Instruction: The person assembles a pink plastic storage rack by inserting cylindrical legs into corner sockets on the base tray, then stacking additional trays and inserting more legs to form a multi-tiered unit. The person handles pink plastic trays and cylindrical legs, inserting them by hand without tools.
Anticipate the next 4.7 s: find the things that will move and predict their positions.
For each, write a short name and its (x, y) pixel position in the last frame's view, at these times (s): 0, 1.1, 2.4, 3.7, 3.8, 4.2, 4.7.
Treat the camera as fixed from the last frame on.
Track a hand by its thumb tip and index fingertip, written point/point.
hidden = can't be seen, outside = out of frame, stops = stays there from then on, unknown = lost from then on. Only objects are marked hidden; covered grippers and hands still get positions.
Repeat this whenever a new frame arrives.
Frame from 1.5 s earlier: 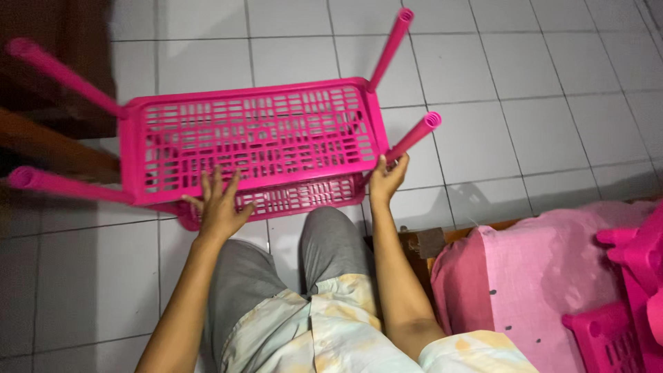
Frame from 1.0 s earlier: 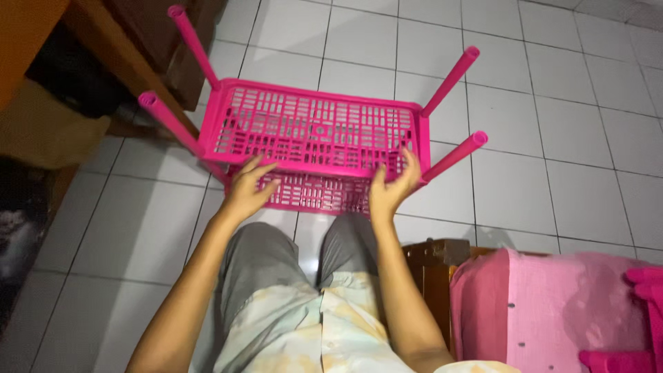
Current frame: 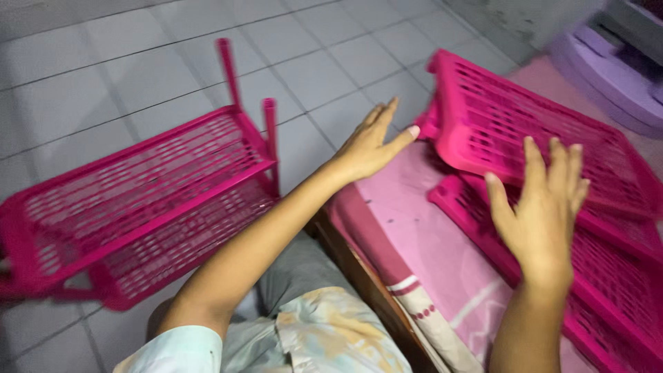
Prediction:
pink plastic rack with legs: (150, 212) (150, 212) (150, 212) (150, 212) (150, 212) (113, 235) (116, 225)
pink slotted plastic tray: (539, 135) (546, 99) (79, 122) (10, 160) outside outside outside
left hand: (412, 135)/(392, 102) (424, 131)/(425, 105) (72, 181)/(84, 167) outside outside outside outside
right hand: (490, 180)/(531, 142) (472, 168)/(492, 140) (246, 101)/(242, 86) (188, 112)/(191, 85) (177, 98)/(179, 68) (160, 81)/(148, 62) (169, 71)/(157, 62)

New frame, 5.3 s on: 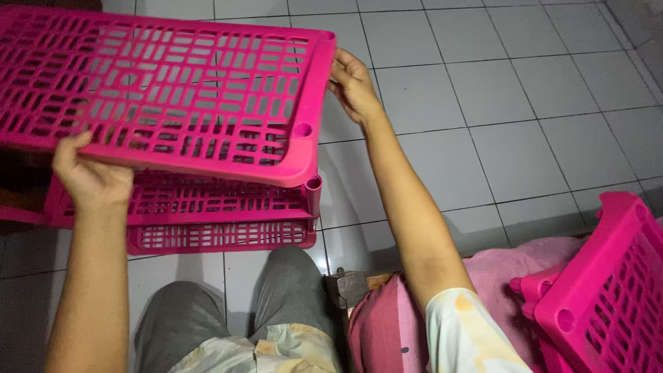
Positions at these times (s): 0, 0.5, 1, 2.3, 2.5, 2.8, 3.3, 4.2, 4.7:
pink plastic rack with legs: (195, 204) (209, 205) (208, 209) (187, 214) (189, 214) (189, 214) (196, 221) (205, 223) (206, 223)
pink slotted plastic tray: (129, 82) (125, 86) (121, 90) (124, 99) (122, 106) (101, 106) (112, 129) (121, 137) (121, 136)
left hand: (82, 135)/(86, 99) (68, 138)/(69, 99) (70, 145)/(74, 105) (109, 153)/(108, 128) (114, 159)/(104, 131) (109, 168)/(75, 139) (122, 183)/(79, 155) (139, 188)/(110, 164) (143, 187)/(142, 171)
right hand: (327, 63)/(320, 51) (325, 70)/(317, 61) (322, 76)/(314, 61) (320, 196)/(303, 167) (303, 198)/(302, 159) (309, 188)/(303, 163) (309, 184)/(309, 158) (321, 163)/(307, 161) (312, 166)/(303, 160)

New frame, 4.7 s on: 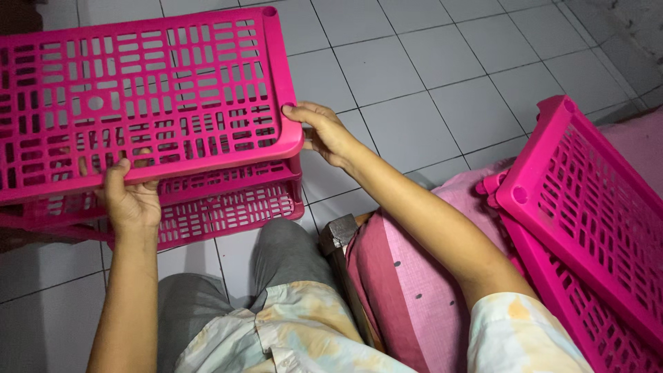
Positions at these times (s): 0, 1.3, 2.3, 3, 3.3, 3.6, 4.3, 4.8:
pink plastic rack with legs: (195, 194) (267, 166) (242, 146) (227, 149) (229, 143) (232, 139) stops
pink slotted plastic tray: (95, 104) (264, 75) (237, 65) (178, 74) (186, 70) (190, 70) (195, 70) (196, 67)
left hand: (124, 163)/(119, 151) (169, 203)/(150, 180) (206, 184)/(214, 168) (201, 185)/(194, 155) (193, 179)/(192, 156) (196, 175)/(194, 157) (198, 175)/(195, 162) (184, 173)/(197, 157)
right hand: (291, 109)/(281, 110) (437, 34)/(426, 46) (200, 197)/(145, 180) (183, 192)/(130, 159) (189, 193)/(136, 162) (194, 197)/(143, 164) (193, 197)/(146, 163) (196, 202)/(147, 165)

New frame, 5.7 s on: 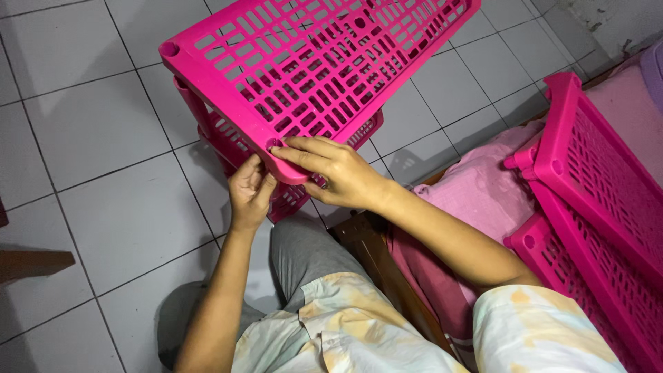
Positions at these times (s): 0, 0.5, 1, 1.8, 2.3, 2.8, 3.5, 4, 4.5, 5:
pink plastic rack with legs: (292, 126) (295, 120) (277, 140) (268, 138) (266, 138) (268, 139) (269, 133) (286, 128) (305, 131) (307, 138)
pink slotted plastic tray: (329, 54) (337, 48) (331, 43) (322, 44) (321, 42) (318, 43) (322, 38) (332, 45) (347, 54) (333, 59)
left hand: (276, 170)/(273, 149) (266, 154)/(272, 146) (203, 96)/(177, 66) (191, 79)/(170, 44) (193, 75)/(170, 41) (186, 71)/(175, 52) (168, 76)/(169, 50) (185, 58)/(150, 48) (259, 118)/(190, 72) (192, 97)/(148, 66)
right hand: (305, 184)/(275, 149) (284, 196)/(286, 149) (210, 104)/(216, 74) (201, 94)/(165, 28) (198, 88)/(168, 29) (195, 93)/(165, 45) (173, 78)/(161, 29) (264, 115)/(247, 91) (337, 158)/(315, 128) (300, 166)/(283, 144)

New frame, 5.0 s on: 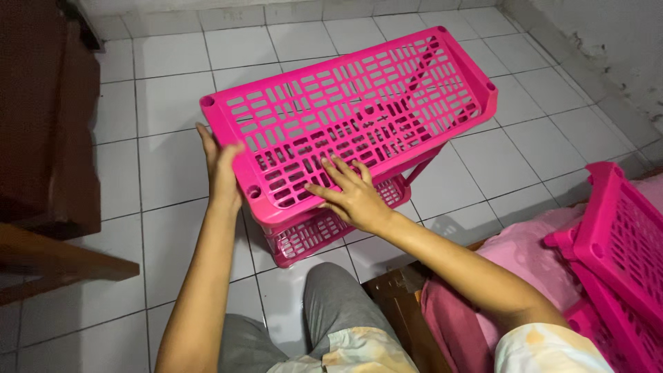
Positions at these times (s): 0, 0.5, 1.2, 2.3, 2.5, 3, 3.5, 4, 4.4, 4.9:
pink plastic rack with legs: (331, 181) (329, 183) (325, 179) (327, 177) (329, 181) (314, 189) (293, 200) (276, 212) (249, 236) (249, 236)
pink slotted plastic tray: (357, 114) (354, 113) (357, 111) (357, 115) (352, 119) (322, 121) (295, 133) (275, 141) (171, 200) (171, 200)
left hand: (236, 144)/(206, 119) (218, 120)/(207, 97) (214, 118)/(216, 107) (207, 103)/(212, 94) (204, 112)/(204, 103) (158, 109)/(132, 106) (171, 203)/(113, 185) (140, 186)/(68, 160) (116, 289)/(48, 246) unknown
right hand: (324, 207)/(309, 186) (325, 207)/(312, 177) (208, 113)/(205, 75) (371, 89)/(389, 63) (425, 89)/(450, 74) (440, 98)/(446, 90) (422, 130)/(424, 139) (404, 154)/(418, 108) (265, 229)/(231, 170) unknown

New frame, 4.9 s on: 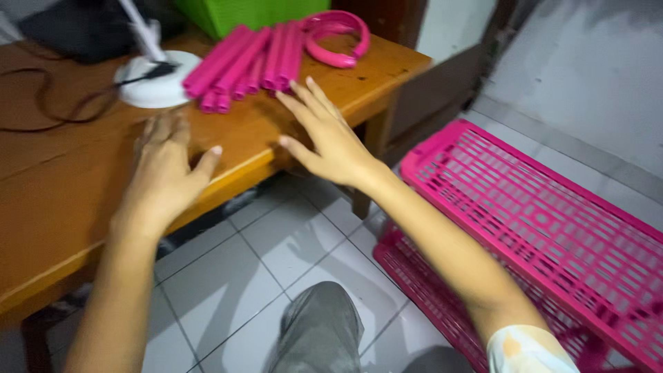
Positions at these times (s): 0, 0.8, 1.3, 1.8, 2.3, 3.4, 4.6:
bunch of pink cylindrical legs: (223, 60) (223, 60) (215, 57) (227, 49) (189, 46) (108, 135) (276, 142)
single pink cylindrical leg: (222, 81) (222, 81) (222, 81) (222, 81) hidden (205, 66) (365, 121)
left hand: (217, 150)/(178, 113) (159, 151)/(124, 129) (165, 150)/(129, 130) (165, 152)/(135, 135) (60, 109)/(89, 104) (99, 124)/(106, 122) (283, 166)/(293, 143)
right hand: (282, 144)/(280, 93) (189, 56)/(228, 46) (169, 52)/(218, 43) (203, 74)/(217, 34) (167, 77)/(182, 26) (181, 98)/(185, 81) (318, 160)/(318, 130)

